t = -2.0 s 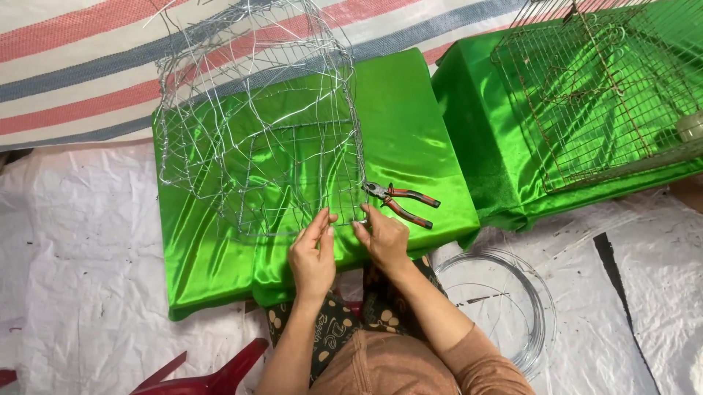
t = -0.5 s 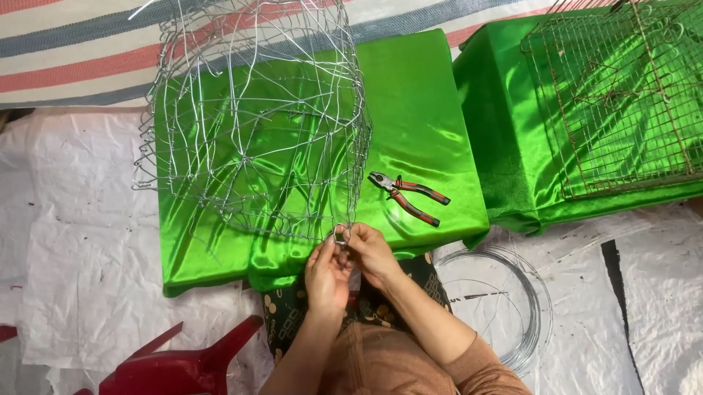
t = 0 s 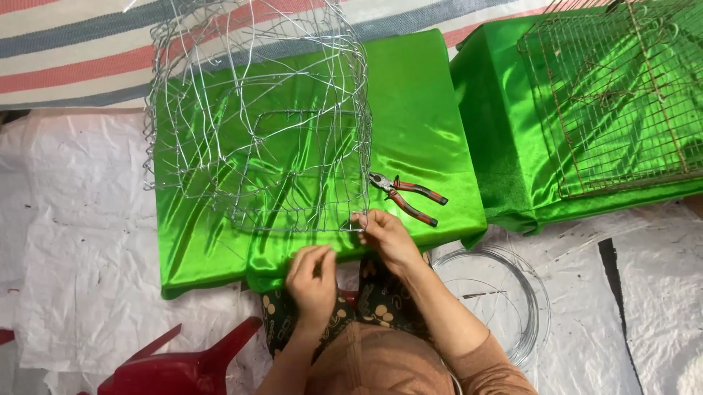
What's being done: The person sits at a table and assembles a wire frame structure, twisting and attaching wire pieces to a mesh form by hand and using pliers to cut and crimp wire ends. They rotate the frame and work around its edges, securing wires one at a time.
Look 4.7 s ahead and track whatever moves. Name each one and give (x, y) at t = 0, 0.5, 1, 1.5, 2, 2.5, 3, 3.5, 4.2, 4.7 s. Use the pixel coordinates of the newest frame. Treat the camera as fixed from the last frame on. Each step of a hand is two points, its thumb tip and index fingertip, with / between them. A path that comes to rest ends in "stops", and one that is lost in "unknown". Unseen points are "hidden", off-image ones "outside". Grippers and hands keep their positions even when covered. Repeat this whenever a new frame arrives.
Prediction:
red and black pliers: (401, 193) (401, 193) (400, 188) (412, 262) (375, 258) (377, 250) (385, 248) (393, 246) (384, 246) (397, 246)
left hand: (332, 250)/(329, 246) (324, 223)/(330, 216) (328, 212)/(335, 208) (326, 202)/(335, 204) (330, 205)/(341, 205) (329, 204)/(346, 206) (332, 209)/(349, 210) stops
right hand: (362, 221)/(367, 227) (371, 206)/(372, 217) (405, 211)/(413, 201) (402, 294)/(402, 288) (364, 297)/(376, 296) (366, 279)/(370, 284) (379, 277)/(382, 280) (383, 275)/(390, 277) (375, 284)/(379, 269) (393, 285)/(388, 267)

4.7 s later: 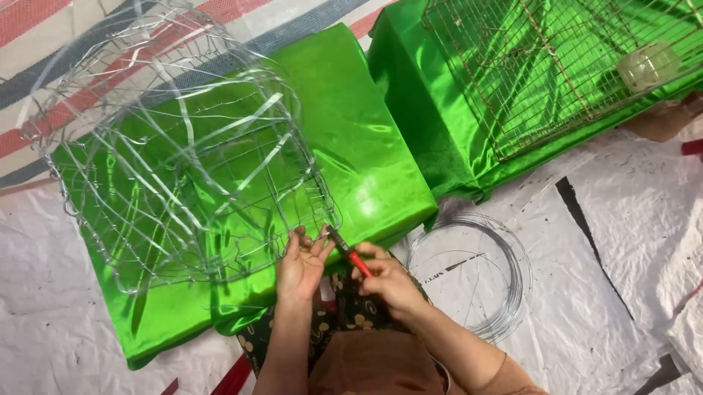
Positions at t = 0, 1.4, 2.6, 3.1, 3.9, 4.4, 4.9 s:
silver wire mesh frame: (185, 159) (193, 164) (200, 172) (192, 160) (191, 146) stops
red and black pliers: (353, 256) (342, 260) (341, 277) (386, 192) (383, 186) stops
left hand: (290, 234)/(301, 228) (295, 232)/(310, 224) (299, 276)/(292, 262) (283, 249)/(289, 248) (283, 236)/(295, 230) (285, 239)/(298, 227) (284, 238)/(299, 234)
right hand: (358, 295)/(350, 278) (345, 300)/(339, 286) (346, 311)/(342, 304) (377, 217)/(390, 211) (307, 217)/(350, 181) (319, 215)/(355, 177) (332, 217)/(320, 216)

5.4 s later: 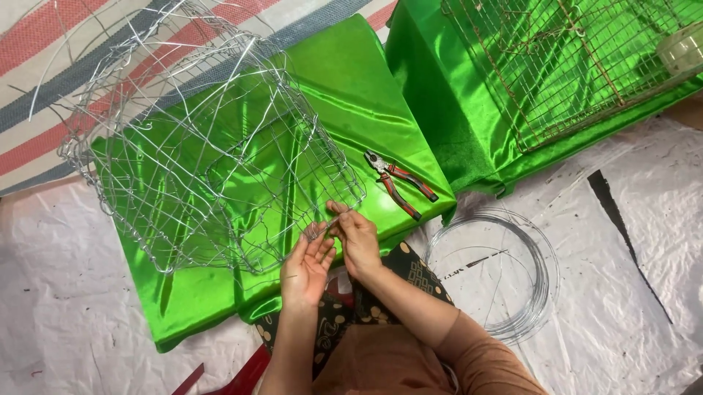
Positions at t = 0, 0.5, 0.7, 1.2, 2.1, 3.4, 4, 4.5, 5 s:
silver wire mesh frame: (214, 148) (212, 149) (210, 146) (213, 151) (209, 153) (203, 164) (199, 166) (200, 161) (200, 152)
left hand: (301, 234)/(314, 227) (302, 238)/(313, 229) (299, 238)/(311, 227) (302, 242)/(312, 231) (288, 251)/(282, 238) (287, 251)/(290, 239) (296, 247)/(291, 235) (298, 251)/(297, 234) (320, 247)/(312, 232)
right hand: (340, 212)/(333, 209) (341, 213)/(333, 213) (339, 210)/(327, 213) (344, 209)/(328, 213) (346, 216)/(340, 215) (343, 227)/(346, 228) (342, 228)/(345, 229) (342, 227)/(343, 221) (340, 217)/(341, 216)

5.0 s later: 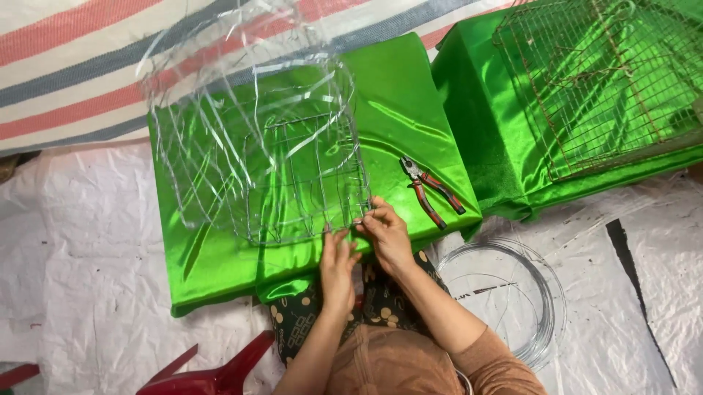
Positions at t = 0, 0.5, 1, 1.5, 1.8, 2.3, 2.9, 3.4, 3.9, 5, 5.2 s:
silver wire mesh frame: (256, 129) (261, 135) (259, 133) (264, 131) (262, 130) (264, 136) (265, 142) (266, 139) (270, 138) (271, 142) (264, 144)
left hand: (344, 240)/(337, 225) (293, 237)/(281, 222) (296, 207)/(288, 207) (314, 211)/(287, 220) (309, 210)/(292, 222) (241, 265)/(239, 258) (290, 234)/(283, 230) (293, 227)/(271, 239) (283, 230)/(271, 231) (258, 253)/(248, 251) (278, 231)/(258, 223)
right hand: (366, 216)/(367, 215) (373, 218)/(379, 201) (316, 223)/(324, 199) (314, 222)/(338, 209) (316, 223)/(340, 216) (316, 214)/(335, 200) (307, 221)/(305, 220) (306, 217)/(311, 220) (327, 224)/(315, 222) (311, 232)/(307, 223) (303, 233)/(299, 225)

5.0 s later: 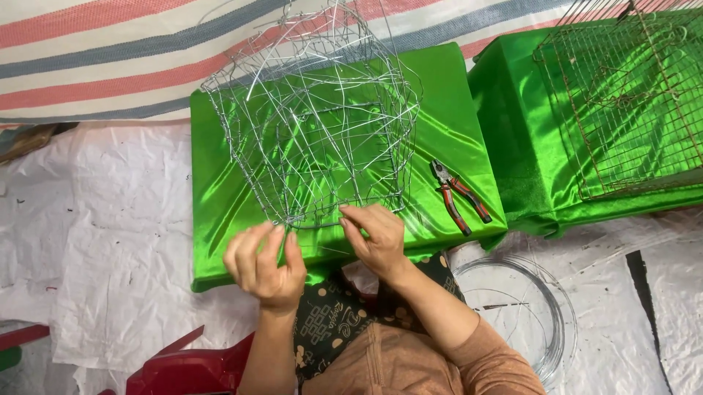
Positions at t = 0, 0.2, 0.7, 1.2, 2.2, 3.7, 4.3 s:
left hand: (287, 230)/(279, 226) (311, 209)/(294, 198) (296, 208)/(283, 203) (290, 224)/(287, 219) (284, 223)/(288, 221) (291, 218)/(290, 212) (288, 214)/(291, 210)
right hand: (339, 216)/(337, 207) (334, 214)/(332, 205) (311, 202)/(313, 196) (289, 216)/(287, 212) (298, 200)/(296, 205) stops

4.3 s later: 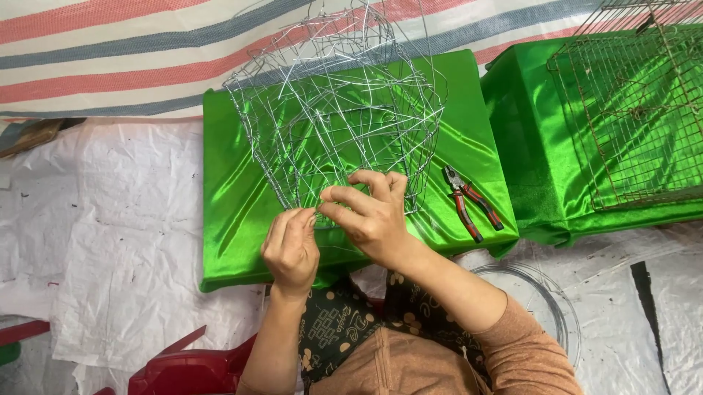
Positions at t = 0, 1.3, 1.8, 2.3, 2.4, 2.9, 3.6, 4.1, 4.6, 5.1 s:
silver wire mesh frame: (335, 123) (336, 122) (337, 124) (342, 122) (344, 121) (353, 121) stops
left hand: (311, 212)/(313, 209) (307, 226)/(315, 209) (302, 224)/(320, 200) (317, 220)/(330, 197) (331, 216)/(342, 188) (343, 221)/(349, 196) (349, 225)/(355, 198) (350, 227)/(355, 197) (349, 225)/(351, 200) (347, 227)/(347, 203)
right hand: (324, 201)/(321, 208) (351, 209)/(340, 203) (326, 234)/(325, 216) (312, 228)/(336, 223) (319, 219)/(350, 218) (338, 221)/(359, 226) (335, 231)/(358, 205) (333, 228)/(348, 213) (338, 227)/(346, 212) (419, 210)/(416, 202)

